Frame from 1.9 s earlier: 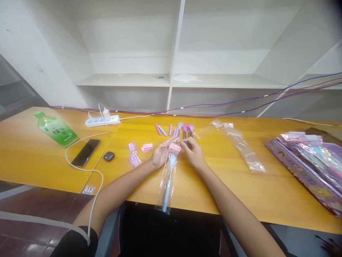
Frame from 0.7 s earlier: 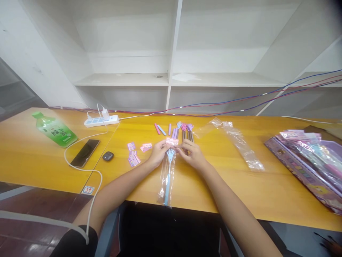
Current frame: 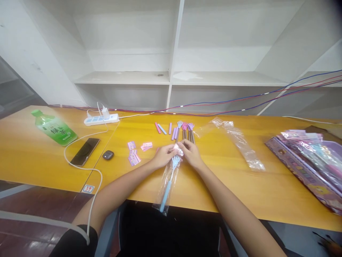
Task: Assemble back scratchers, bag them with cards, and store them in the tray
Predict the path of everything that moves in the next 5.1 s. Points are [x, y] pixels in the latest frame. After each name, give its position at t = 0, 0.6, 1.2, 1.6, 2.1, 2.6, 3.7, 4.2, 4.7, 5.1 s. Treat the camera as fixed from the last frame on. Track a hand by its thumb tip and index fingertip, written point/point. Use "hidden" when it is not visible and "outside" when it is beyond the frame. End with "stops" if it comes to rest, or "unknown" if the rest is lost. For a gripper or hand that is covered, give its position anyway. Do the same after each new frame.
blue back scratcher in clear bag with card: [170, 180] [171, 182] [170, 180] [169, 176] [172, 175] [174, 174] [194, 150] [326, 156] hidden hidden
left hand: [179, 151]/[181, 150] [180, 154]/[182, 150] [177, 148]/[178, 148] [174, 144]/[174, 145] [175, 145]/[173, 146] [175, 146]/[175, 145] [170, 140]/[171, 138] [175, 147]/[177, 145] [177, 155]/[179, 156] [172, 152]/[175, 153]
right hand: [178, 143]/[180, 148] [175, 146]/[181, 149] [171, 151]/[176, 149] [173, 147]/[176, 148] [173, 147]/[178, 149] [176, 146]/[178, 147] [207, 169]/[205, 165] outside [271, 136]/[273, 140] [191, 136]/[195, 140]

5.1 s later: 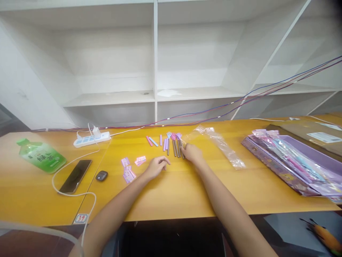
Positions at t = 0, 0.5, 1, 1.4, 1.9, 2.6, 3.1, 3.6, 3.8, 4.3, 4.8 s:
purple-claw telescopic back scratcher: [182, 143] [185, 142] [178, 137] [166, 137] [159, 148] [164, 144] [183, 141] [192, 143] [191, 144] [190, 145] [188, 146]
purple handle grip: [165, 145] [165, 145] [165, 145] [165, 145] [165, 145] [162, 149] [161, 151] [163, 151] [165, 152] [166, 153] [166, 157]
left hand: [166, 163]/[169, 164] [163, 162]/[168, 160] [164, 164]/[169, 163] [164, 165]/[168, 165] [167, 168]/[169, 171] [163, 159]/[164, 162] [163, 152]/[164, 152] [162, 153]/[163, 153] [162, 154]/[164, 156] [163, 155]/[166, 156] [164, 155]/[166, 161]
right hand: [181, 145]/[186, 148] [183, 146]/[184, 149] [174, 140]/[172, 136] [166, 143]/[165, 144] [162, 150]/[164, 151] [164, 155]/[165, 155] [177, 145]/[174, 152] [185, 140]/[185, 145] [183, 141]/[183, 146] [182, 143]/[182, 147] [182, 145]/[181, 149]

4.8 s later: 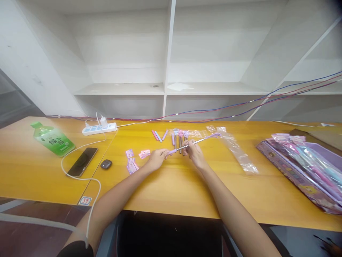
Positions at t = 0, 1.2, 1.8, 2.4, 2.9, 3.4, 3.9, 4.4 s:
purple-claw telescopic back scratcher: [196, 143] [186, 148] [184, 150] [180, 152] [178, 154] [177, 155] [177, 152] [170, 150]
purple handle grip: [170, 153] [167, 155] [166, 155] [166, 157] [166, 157] [167, 158] [166, 156] [152, 156]
left hand: [168, 151]/[170, 157] [162, 148]/[166, 152] [161, 149]/[164, 152] [163, 150]/[165, 154] [163, 150]/[166, 156] [164, 151]/[166, 157] [171, 157]/[171, 158] [166, 153]/[164, 154]
right hand: [189, 142]/[187, 146] [202, 138]/[204, 138] [200, 140]/[198, 142] [192, 141]/[191, 148] [188, 143]/[187, 150] [187, 144]/[186, 151] [186, 143]/[184, 146] [174, 149]/[174, 153]

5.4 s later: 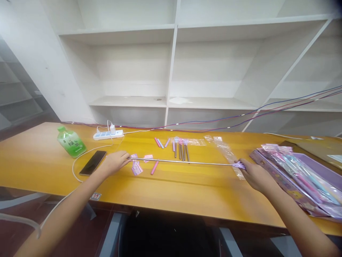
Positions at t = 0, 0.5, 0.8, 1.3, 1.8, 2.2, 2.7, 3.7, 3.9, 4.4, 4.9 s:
purple-claw telescopic back scratcher: [184, 162] [183, 157] [170, 157] [168, 158] [174, 154] [188, 157] [186, 160] [171, 166] [172, 168] [175, 166] [189, 165]
purple handle grip: [128, 158] [131, 156] [135, 155] [141, 155] [148, 154] [131, 156] [130, 157] hidden hidden hidden [132, 162]
left hand: [130, 160]/[126, 159] [134, 157]/[131, 158] [167, 159]/[161, 159] [162, 160]/[157, 162] [149, 156]/[143, 157] [132, 158]/[126, 159] [132, 158]/[126, 159] [164, 169]/[158, 166] [165, 170]/[159, 168] [169, 167]/[160, 168] [133, 164]/[128, 165]
right hand: [239, 165]/[238, 167] [234, 159]/[234, 160] [183, 155]/[183, 157] [182, 159]/[180, 157] [207, 156]/[204, 155] [248, 159]/[247, 161] [245, 162]/[247, 165] [185, 166]/[185, 168] [183, 166]/[185, 168] [192, 166]/[191, 167] [252, 170]/[249, 170]

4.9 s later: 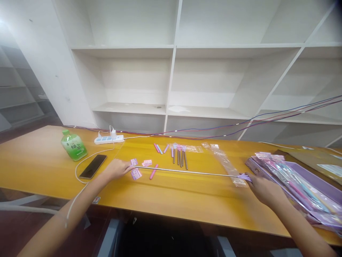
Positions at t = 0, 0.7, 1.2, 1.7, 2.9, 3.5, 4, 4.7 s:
purple-claw telescopic back scratcher: [187, 171] [186, 173] [182, 148] [166, 159] [167, 163] [147, 143] [160, 148] [173, 157]
purple handle grip: [132, 167] [132, 168] [133, 150] hidden [159, 163] [148, 152] [157, 158] [166, 166]
clear plastic bag: [191, 149] [191, 149] [191, 149] [191, 149] [190, 149] [185, 141] [168, 147] [175, 145]
left hand: [133, 169]/[127, 170] [133, 169]/[128, 170] [139, 151]/[133, 154] [162, 161]/[156, 162] [160, 164]/[158, 166] [153, 149]/[153, 155] [165, 162]/[160, 155] [168, 169]/[167, 162]
right hand: [248, 178]/[245, 178] [244, 178]/[240, 177] [232, 149]/[227, 146] [178, 159]/[177, 157] [183, 156]/[181, 154] [187, 154]/[184, 145] [175, 161]/[171, 151] [171, 157]/[172, 162]

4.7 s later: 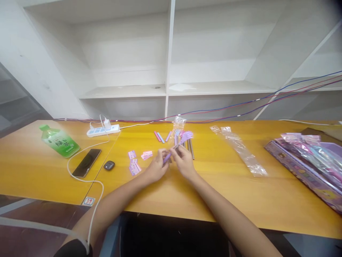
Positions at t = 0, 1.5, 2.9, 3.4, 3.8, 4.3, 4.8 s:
purple-claw telescopic back scratcher: [175, 147] [171, 151] [172, 151] [173, 150] [173, 150] [173, 151] [171, 153]
clear plastic bag: [177, 133] [157, 145] [156, 147] [157, 146] [157, 147] [158, 148] [155, 147]
left hand: [170, 161]/[169, 153] [154, 143]/[153, 136] [154, 142]/[153, 138] [154, 143]/[155, 140] [156, 143]/[155, 138] [158, 144]/[157, 139] [160, 145]/[156, 139]
right hand: [173, 148]/[174, 154] [173, 153]/[170, 158] [173, 153]/[171, 157] [176, 153]/[172, 155] [175, 153]/[173, 157] [175, 153]/[173, 158] [171, 154]/[178, 166]

